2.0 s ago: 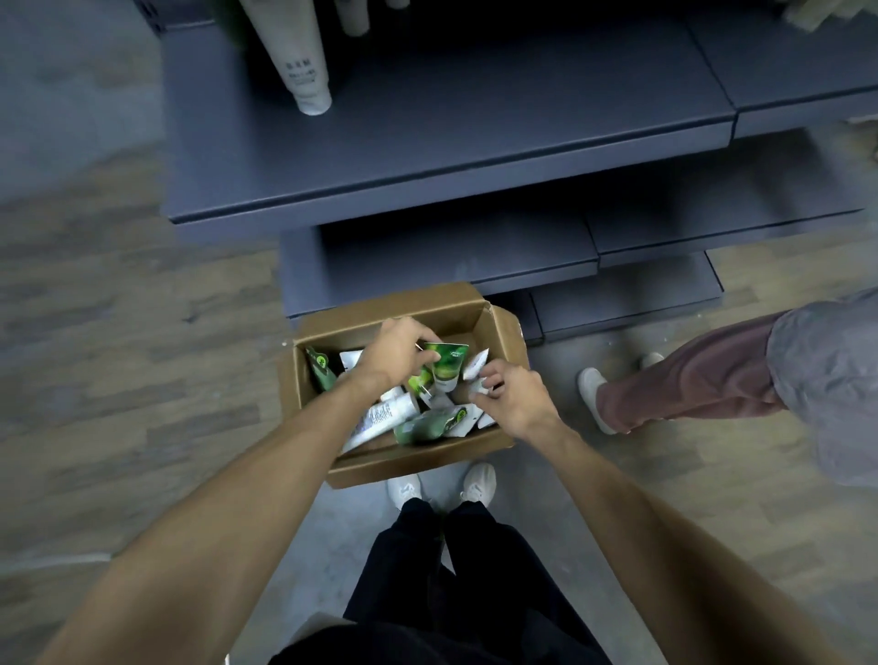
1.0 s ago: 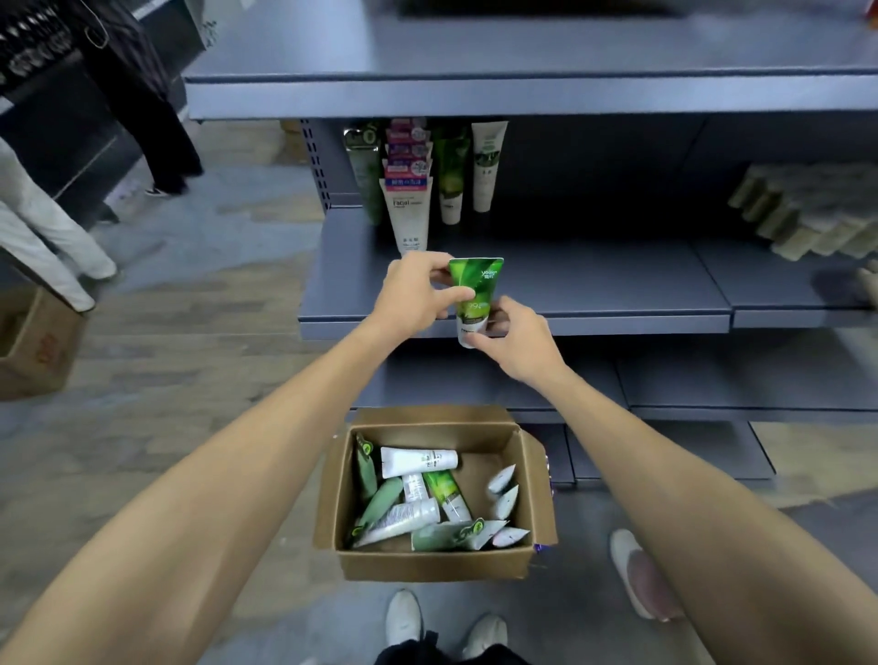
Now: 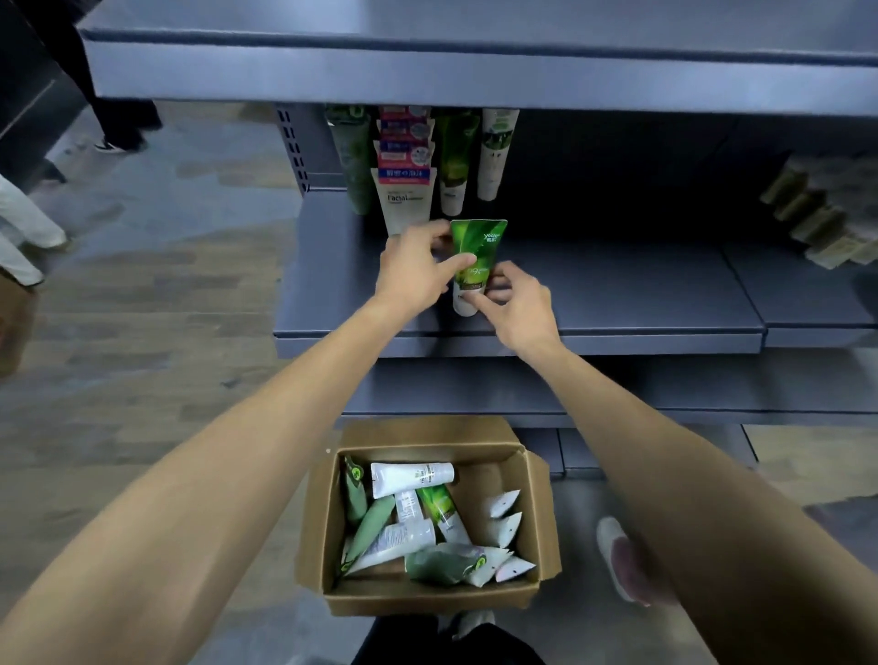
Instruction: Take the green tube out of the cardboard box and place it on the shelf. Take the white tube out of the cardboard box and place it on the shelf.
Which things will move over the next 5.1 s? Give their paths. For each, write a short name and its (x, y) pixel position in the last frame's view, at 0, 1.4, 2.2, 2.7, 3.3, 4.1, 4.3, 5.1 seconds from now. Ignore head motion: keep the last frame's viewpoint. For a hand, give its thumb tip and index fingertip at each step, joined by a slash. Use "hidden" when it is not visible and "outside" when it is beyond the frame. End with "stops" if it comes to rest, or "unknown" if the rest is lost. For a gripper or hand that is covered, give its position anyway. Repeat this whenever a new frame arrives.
bright green tube with white cap: (475, 263) (457, 192) (449, 180) (455, 186) (450, 176) stops
left hand: (470, 255)/(465, 237) (459, 211)/(455, 171) (458, 218)/(457, 182) (462, 223)/(463, 190) (475, 238)/(471, 211) (511, 368)/(506, 343) (512, 440)/(507, 419) (501, 517)/(503, 503)
right hand: (463, 293)/(480, 281) (466, 217)/(474, 216) (456, 206)/(469, 200) (466, 222)/(472, 225) (452, 320)/(472, 303) (499, 458)/(516, 434) (514, 499)/(525, 475) (513, 541)/(518, 517)

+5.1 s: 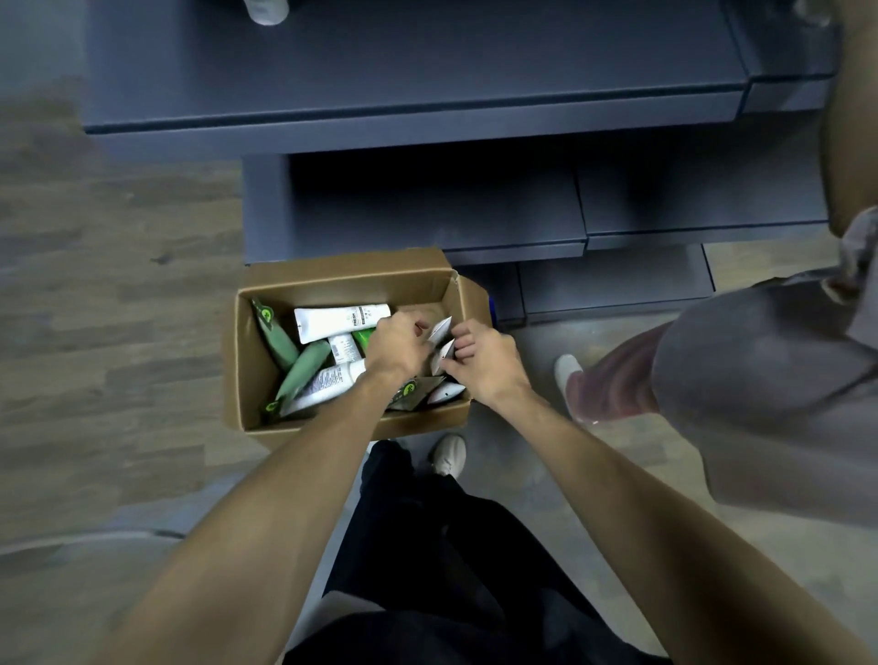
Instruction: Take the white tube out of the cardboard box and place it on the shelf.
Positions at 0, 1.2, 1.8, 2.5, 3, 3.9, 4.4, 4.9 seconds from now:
white tube with green and black label: (438, 335) (395, 189) (398, 54) outside outside outside outside outside
left hand: (431, 345)/(433, 332) (358, 149)/(371, 137) (375, 5)/outside outside outside outside outside outside
right hand: (441, 365)/(447, 342) (395, 244)/(408, 211) (393, 111)/(410, 84) (394, 25)/(417, 7) outside outside outside outside

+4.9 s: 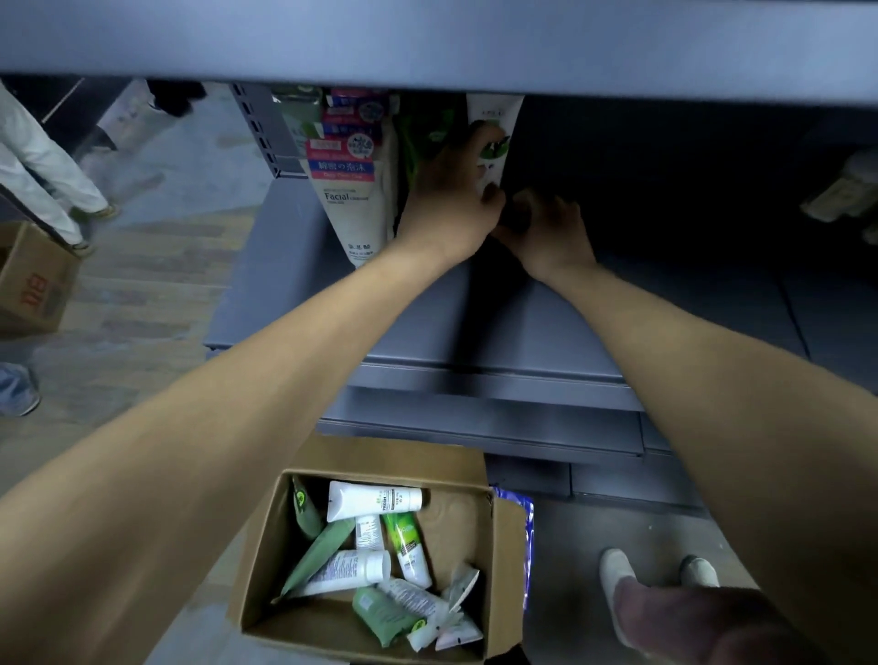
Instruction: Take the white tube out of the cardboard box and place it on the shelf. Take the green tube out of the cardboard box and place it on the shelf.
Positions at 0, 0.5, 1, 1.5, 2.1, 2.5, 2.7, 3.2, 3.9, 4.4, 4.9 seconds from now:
pale green tube with dark top: (386, 616) (386, 616) (386, 616) (386, 616) (386, 616) (403, 600) (402, 595) (402, 558) (402, 410) (422, 336) (362, 309)
left hand: (489, 192)/(499, 144) (451, 241)/(465, 189) (392, 361)/(411, 320) (416, 482)/(429, 455) (417, 629)/(412, 598) (386, 629)/(391, 609) (385, 607)/(389, 596) (379, 550)/(376, 545) (364, 423)/(351, 412) (383, 336)/(379, 315) (321, 297)/(309, 292)
right hand: (491, 223)/(512, 215) (480, 315)/(495, 302) (423, 421)/(447, 400) (430, 544)/(446, 524) (455, 625)/(456, 605) (436, 619)/(441, 594) (425, 623)/(427, 601) (396, 613)/(417, 575) (373, 476)/(397, 442) (402, 392)/(430, 358) (358, 358)/(376, 334)

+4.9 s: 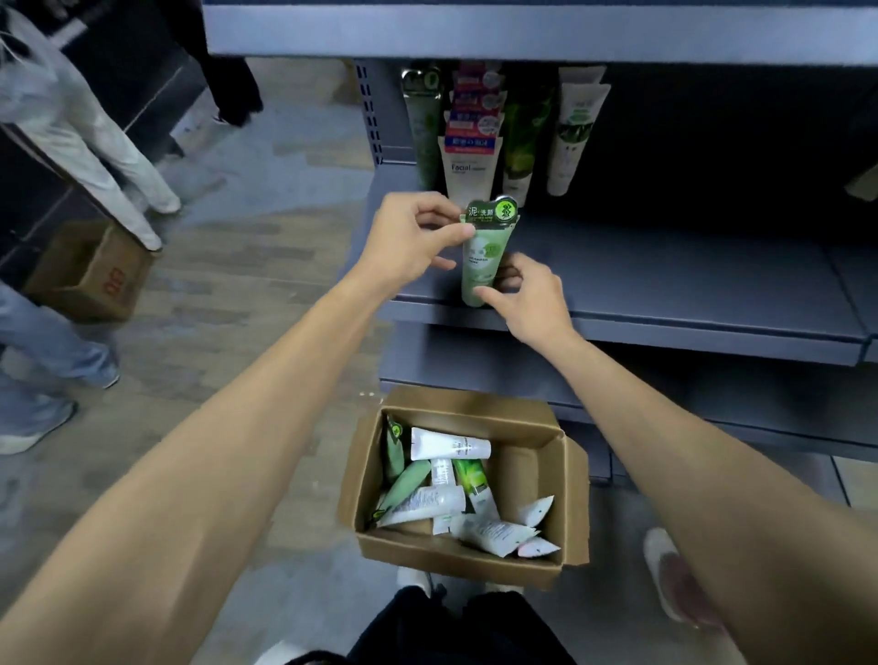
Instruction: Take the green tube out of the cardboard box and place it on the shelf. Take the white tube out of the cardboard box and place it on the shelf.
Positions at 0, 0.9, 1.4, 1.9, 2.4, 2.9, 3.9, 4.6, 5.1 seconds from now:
pale green tube with dark top: (484, 251) (412, 186) (428, 156) (432, 143) (429, 142) (424, 154) stops
left hand: (467, 233)/(463, 226) (400, 186)/(396, 174) (413, 159)/(411, 152) (420, 148)/(418, 142) (419, 150)/(414, 144) (396, 178)/(387, 163) (483, 312)/(486, 281) (524, 442)/(522, 416) (535, 504)/(532, 486)
right hand: (475, 293)/(487, 276) (403, 221)/(417, 209) (431, 201)/(443, 198) (432, 191)/(446, 180) (423, 193)/(442, 190) (413, 243)/(438, 220) (481, 401)/(505, 378) (536, 513)/(542, 479) (543, 553)/(541, 529)

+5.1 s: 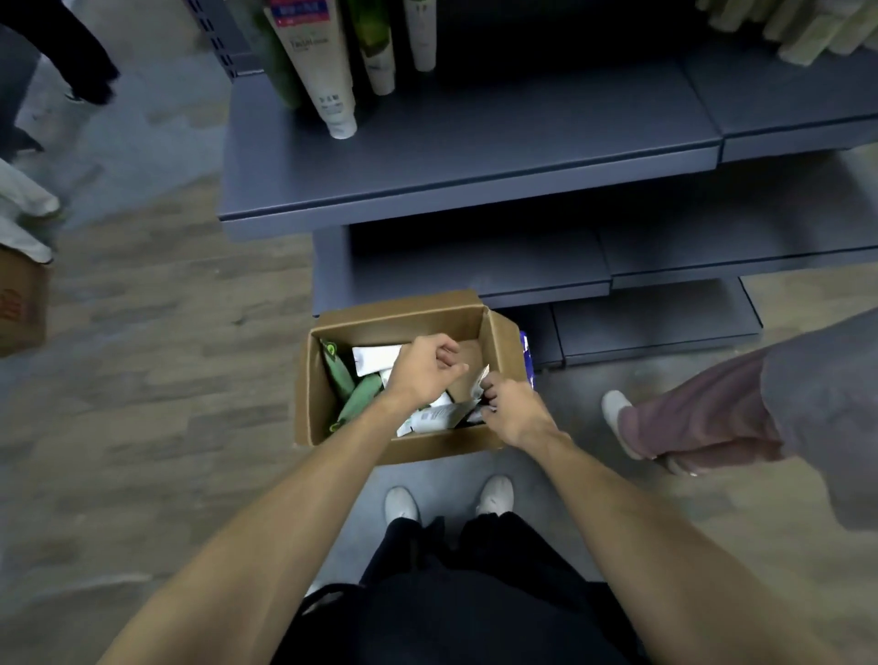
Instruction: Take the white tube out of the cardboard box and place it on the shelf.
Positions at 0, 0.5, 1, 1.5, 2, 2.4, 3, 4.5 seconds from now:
white tube with green and black label: (477, 385) (481, 382) (455, 364) (415, 258) (419, 139) (455, 119) (442, 61) (420, 4)
left hand: (463, 369)/(459, 356) (481, 392)/(479, 384) (433, 348)/(439, 347) (386, 234)/(392, 231) (404, 126)/(397, 113) (444, 107)/(437, 91) (435, 41)/(419, 49) (411, 4)/(398, 5)
right hand: (483, 411)/(479, 393) (500, 407)/(492, 389) (477, 391)/(483, 375) (414, 296)/(426, 274) (412, 182)/(428, 161) (447, 162)/(469, 147) (440, 97)/(458, 88) (420, 54)/(439, 36)

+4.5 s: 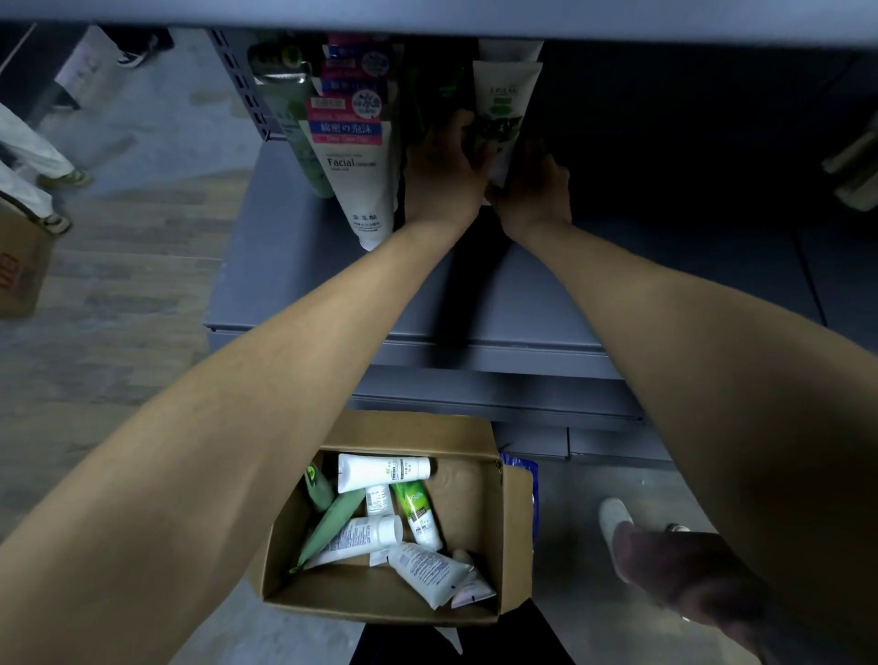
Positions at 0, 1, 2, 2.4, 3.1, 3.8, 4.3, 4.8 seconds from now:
white tube with pink and blue label: (431, 573) (431, 573) (431, 573) (455, 572) (433, 546) (442, 451) (391, 353) (370, 298)
left hand: (491, 134)/(474, 126) (503, 288)/(495, 268) (457, 555)/(444, 536) (458, 603)/(446, 583) (415, 556)/(418, 554) (402, 476)/(397, 479) (331, 383)/(330, 356) (300, 299)/(301, 286)
right hand: (487, 174)/(513, 153) (471, 424)/(495, 404) (472, 601)/(490, 570) (478, 617)/(484, 591) (477, 609)/(481, 579) (415, 515)/(443, 482) (368, 419)/(399, 368) (343, 357)/(380, 330)

